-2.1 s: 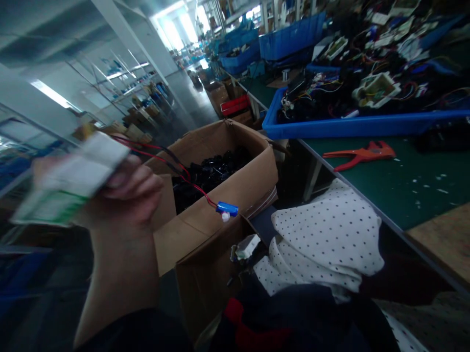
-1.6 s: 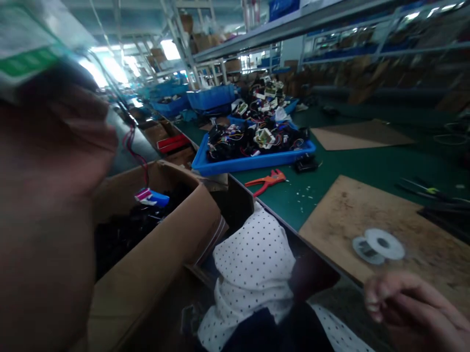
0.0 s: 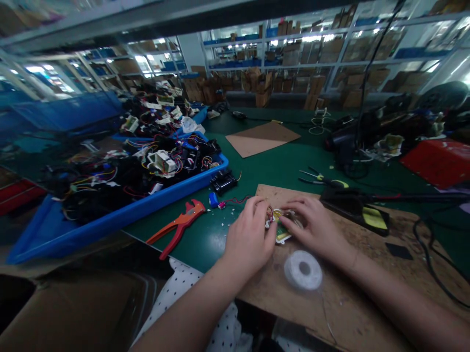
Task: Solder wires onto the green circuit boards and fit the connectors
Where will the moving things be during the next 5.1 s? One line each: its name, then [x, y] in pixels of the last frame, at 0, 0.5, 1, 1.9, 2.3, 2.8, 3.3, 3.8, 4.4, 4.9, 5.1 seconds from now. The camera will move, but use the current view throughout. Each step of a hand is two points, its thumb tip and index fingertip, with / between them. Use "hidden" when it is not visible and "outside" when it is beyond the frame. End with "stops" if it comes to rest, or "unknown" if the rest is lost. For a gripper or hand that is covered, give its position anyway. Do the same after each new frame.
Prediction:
green circuit board in white housing: [282, 229] [288, 236] [291, 238] [287, 239] [287, 239] [289, 239] [291, 239] [294, 239] [293, 242] [289, 241] [288, 241]
left hand: [274, 221]/[272, 206] [269, 217]/[269, 213] [287, 212]/[294, 210] [281, 219]/[280, 225] [286, 216]/[280, 221] [280, 213]/[284, 213] [285, 225]/[289, 212] [285, 231]/[288, 208] [287, 229]/[290, 214] [203, 227]/[194, 207] [181, 238]/[167, 223]
right hand: [284, 219]/[281, 210] [289, 215]/[286, 219] [292, 214]/[287, 214] [284, 222]/[280, 222] [285, 223]/[282, 226] [286, 219]/[284, 222] [288, 219]/[285, 218] [290, 219]/[288, 219] [289, 221]/[286, 219] stops

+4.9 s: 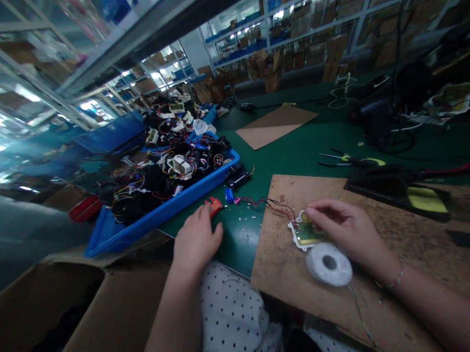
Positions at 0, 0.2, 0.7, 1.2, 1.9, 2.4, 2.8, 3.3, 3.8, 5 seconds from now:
green circuit board in white housing: [308, 233] [312, 235] [314, 233] [294, 223] [281, 223] [287, 226] [294, 228] [303, 237] [290, 209] [290, 209]
orange and red wire stripper: [212, 208] [204, 218] [239, 208] [274, 231] [274, 236] [277, 235] [275, 229] [234, 221] [201, 222] [193, 223]
left hand: [220, 222]/[211, 204] [204, 234]/[190, 220] [238, 234]/[248, 224] [274, 261]/[294, 261] [276, 263]/[288, 281] [281, 262]/[294, 265] [285, 262]/[294, 260] [250, 251]/[256, 222] [204, 234]/[191, 226] [235, 201]/[233, 196]
right hand: [306, 213]/[305, 211] [306, 213]/[305, 212] [308, 214]/[306, 212] [306, 218]/[301, 215] [305, 221]/[302, 218] [306, 220]/[304, 218] [304, 214]/[305, 213] [307, 209]/[306, 203] [328, 235]/[314, 190] [257, 215]/[250, 208]

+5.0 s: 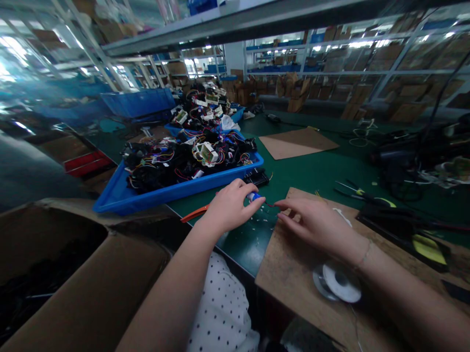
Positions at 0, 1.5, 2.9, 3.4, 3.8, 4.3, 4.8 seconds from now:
small blue wired battery with white label: [254, 197] [262, 216] [264, 227] [266, 223] stops
left hand: [263, 200]/[258, 196] [269, 214]/[266, 213] [263, 233]/[268, 233] [268, 227]/[270, 228] unknown
right hand: [281, 219]/[273, 211] [274, 216]/[269, 212] [275, 233]/[259, 216] [276, 230]/[263, 213] [277, 230]/[265, 213] stops

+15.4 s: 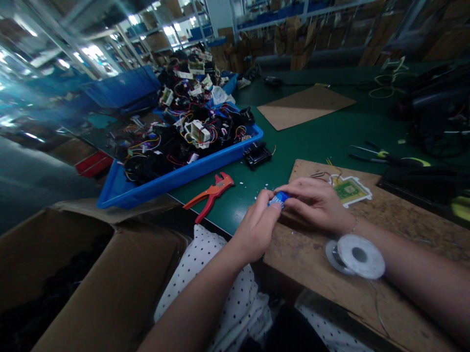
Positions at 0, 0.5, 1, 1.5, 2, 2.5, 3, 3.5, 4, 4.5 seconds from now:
small blue wired battery with white label: [278, 199] [279, 200] [278, 204] [279, 203] [279, 203] [279, 201] [278, 199] [276, 194] [270, 185] [281, 171]
right hand: [285, 203]/[276, 192] [286, 203]/[276, 192] [286, 203]/[275, 193] [286, 204]/[275, 193] [286, 203]/[275, 194] [287, 201]/[277, 192] [288, 197]/[278, 188] [286, 194]/[279, 185] [283, 192]/[276, 177] [291, 179]/[288, 164]

